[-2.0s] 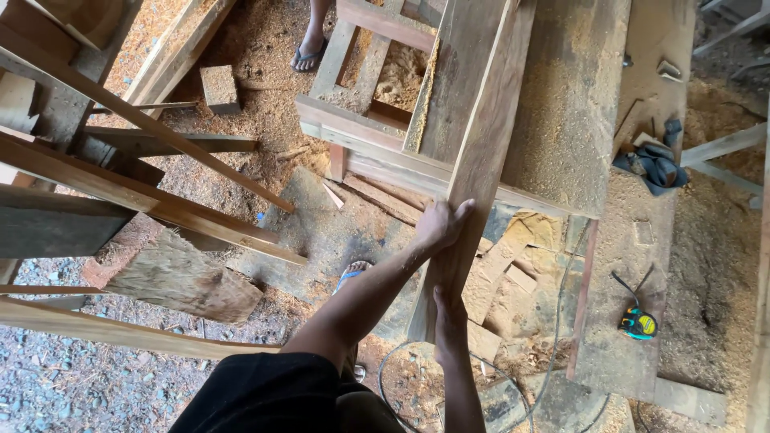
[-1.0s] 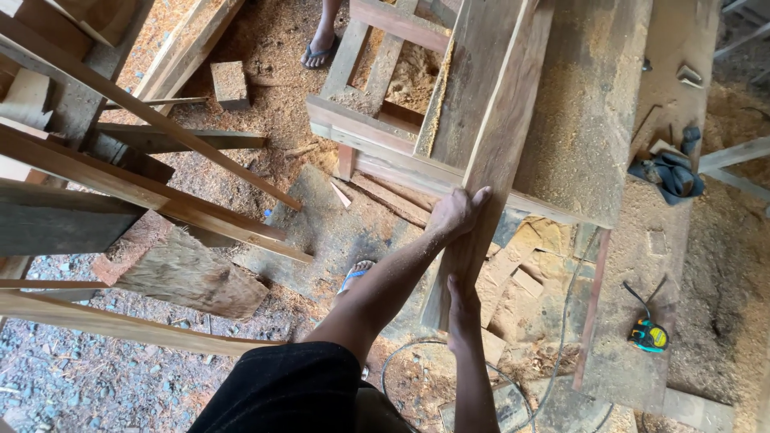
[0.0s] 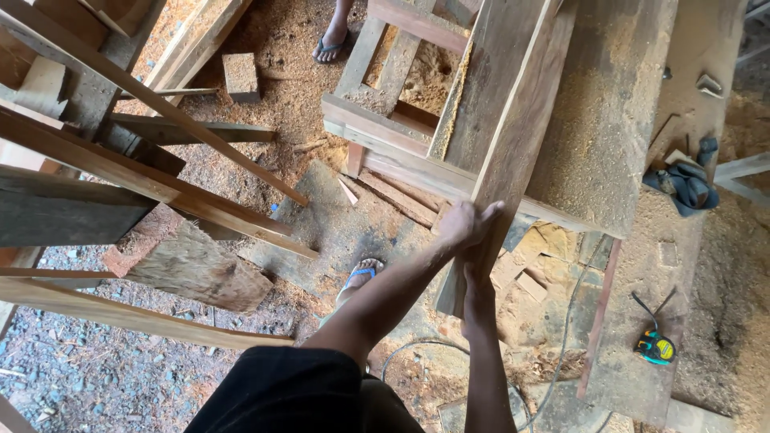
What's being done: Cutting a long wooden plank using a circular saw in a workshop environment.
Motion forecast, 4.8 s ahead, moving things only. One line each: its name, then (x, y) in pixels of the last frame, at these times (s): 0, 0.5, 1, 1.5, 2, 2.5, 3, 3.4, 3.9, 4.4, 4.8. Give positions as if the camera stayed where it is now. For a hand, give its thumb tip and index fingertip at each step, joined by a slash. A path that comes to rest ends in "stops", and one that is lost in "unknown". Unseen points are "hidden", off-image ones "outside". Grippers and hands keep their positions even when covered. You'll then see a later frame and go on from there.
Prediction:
long wooden plank: (521, 129) (522, 125) (524, 124) (524, 119) (522, 119) (523, 118) (525, 117) (523, 115) (528, 99) stops
left hand: (504, 201)/(474, 215) (503, 197)/(473, 214) (505, 187)/(475, 202) (509, 180)/(479, 199) (501, 197)/(471, 215) (502, 191)/(470, 207) (494, 192)/(459, 207) (493, 186)/(458, 199) (528, 182)/(483, 124) stops
right hand: (470, 265)/(469, 261) (474, 256)/(472, 250) (476, 244)/(474, 240) (478, 236)/(474, 236) (481, 234)/(474, 233) (480, 231)/(478, 226) (484, 224)/(477, 224) (485, 215)/(485, 218) (483, 207)/(480, 213) (476, 221)/(470, 225) (475, 216)/(468, 220)

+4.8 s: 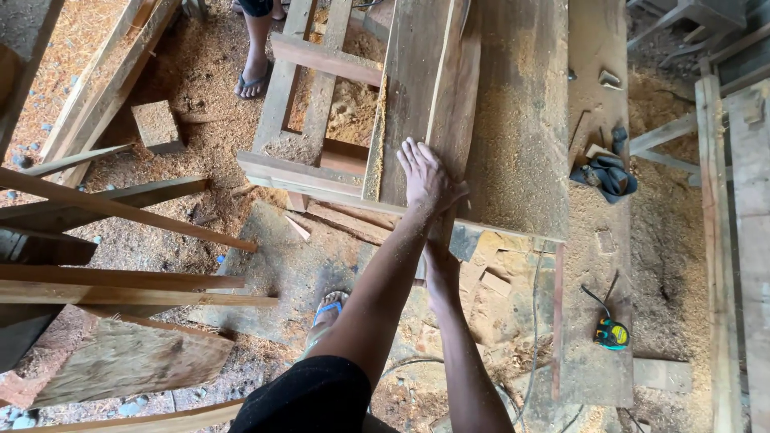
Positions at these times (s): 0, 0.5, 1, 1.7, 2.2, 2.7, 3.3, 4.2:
long wooden plank: (455, 114) (455, 114) (454, 113) (455, 109) (455, 106) (454, 105) (455, 102) (455, 148)
left hand: (467, 189)/(416, 142) (466, 185)/(417, 140) (467, 181)/(418, 135) (468, 177)/(418, 132) (468, 174)/(418, 129) (467, 172)/(418, 127) (468, 171)/(419, 125) (465, 231)/(413, 182)
right hand: (424, 239)/(419, 242) (425, 235)/(418, 236) (425, 231)/(418, 233) (426, 226)/(419, 230) (426, 224)/(420, 229) (426, 220)/(417, 227) (427, 219)/(418, 225) (422, 290)/(412, 285)

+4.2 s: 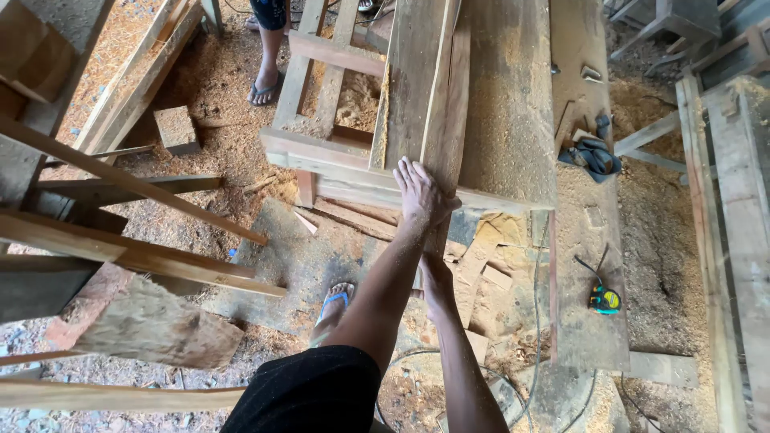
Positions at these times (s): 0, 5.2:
long wooden plank: (445, 126) (430, 246)
left hand: (459, 203)/(410, 161) (446, 236)/(422, 225)

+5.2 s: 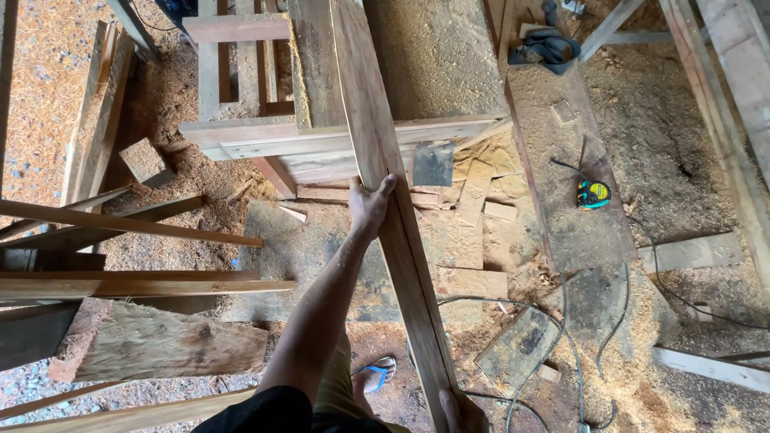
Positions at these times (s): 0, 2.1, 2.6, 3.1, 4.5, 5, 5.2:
long wooden plank: (385, 192) (391, 181) (398, 180) (402, 180) (396, 162) (397, 158) (396, 155)
left hand: (395, 176)/(374, 174) (395, 159)/(376, 161) (400, 155)/(379, 159) (403, 151)/(380, 162) (415, 170)/(388, 186) (416, 166)/(390, 181) (416, 164)/(391, 180)

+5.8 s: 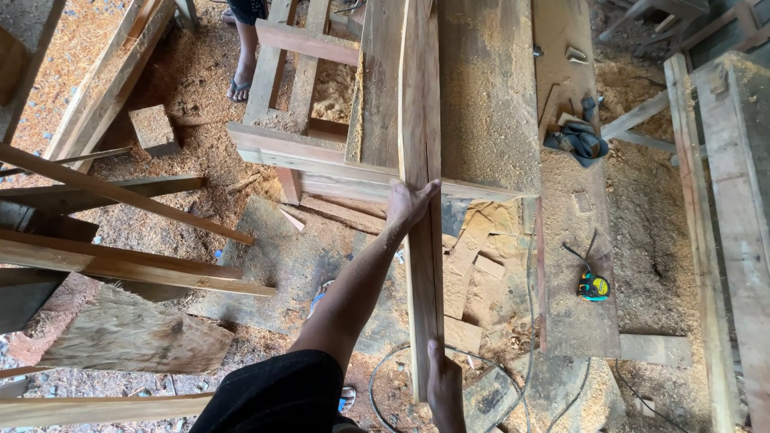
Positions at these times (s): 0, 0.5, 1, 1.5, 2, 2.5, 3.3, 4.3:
long wooden plank: (421, 171) (420, 161) (423, 158) (424, 153) (421, 169) (423, 160) (426, 149) (421, 145)
left hand: (439, 183)/(401, 188) (444, 203)/(410, 209) (449, 203)/(414, 210) (450, 197)/(417, 205) (444, 213)/(410, 215) (448, 208)/(417, 214) (448, 196)/(413, 202) (445, 195)/(408, 202)
right hand: (436, 345)/(438, 381) (437, 329)/(437, 365) (440, 325)/(440, 359) (439, 315)/(439, 352) (438, 339)/(430, 359) (438, 328)/(432, 360) (437, 317)/(435, 349) (437, 300)/(435, 332)

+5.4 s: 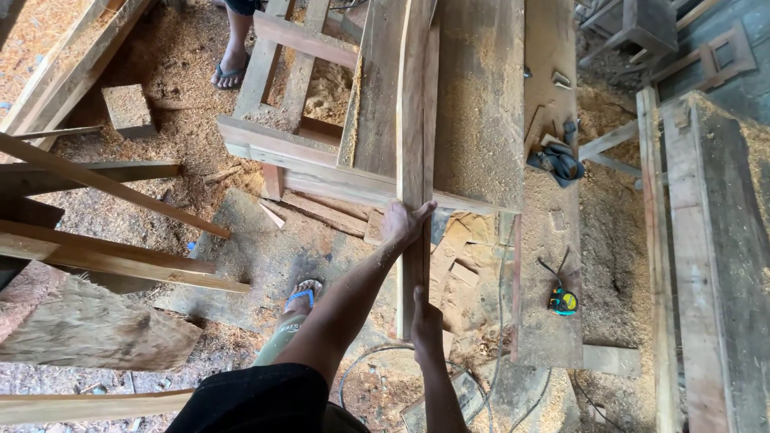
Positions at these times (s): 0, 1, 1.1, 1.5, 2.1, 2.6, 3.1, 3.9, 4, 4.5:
long wooden plank: (416, 144) (423, 144) (421, 142) (416, 143) (424, 131) (419, 131) (425, 125) (423, 123) (423, 122) (425, 132)
left hand: (437, 205)/(406, 215) (443, 203)/(408, 209) (441, 202)/(407, 210) (436, 199)/(407, 208) (437, 190)/(404, 197) (435, 188)/(409, 205) (439, 201)/(408, 218) (440, 196)/(413, 216) (439, 196)/(413, 214) (442, 204)/(407, 215)
right hand: (419, 288)/(407, 313) (423, 285)/(412, 316) (423, 282)/(417, 314) (421, 283)/(413, 314) (420, 275)/(410, 311) (420, 271)/(416, 308) (425, 262)/(414, 295) (426, 257)/(415, 289) (426, 256)/(415, 290) (426, 268)/(412, 297)

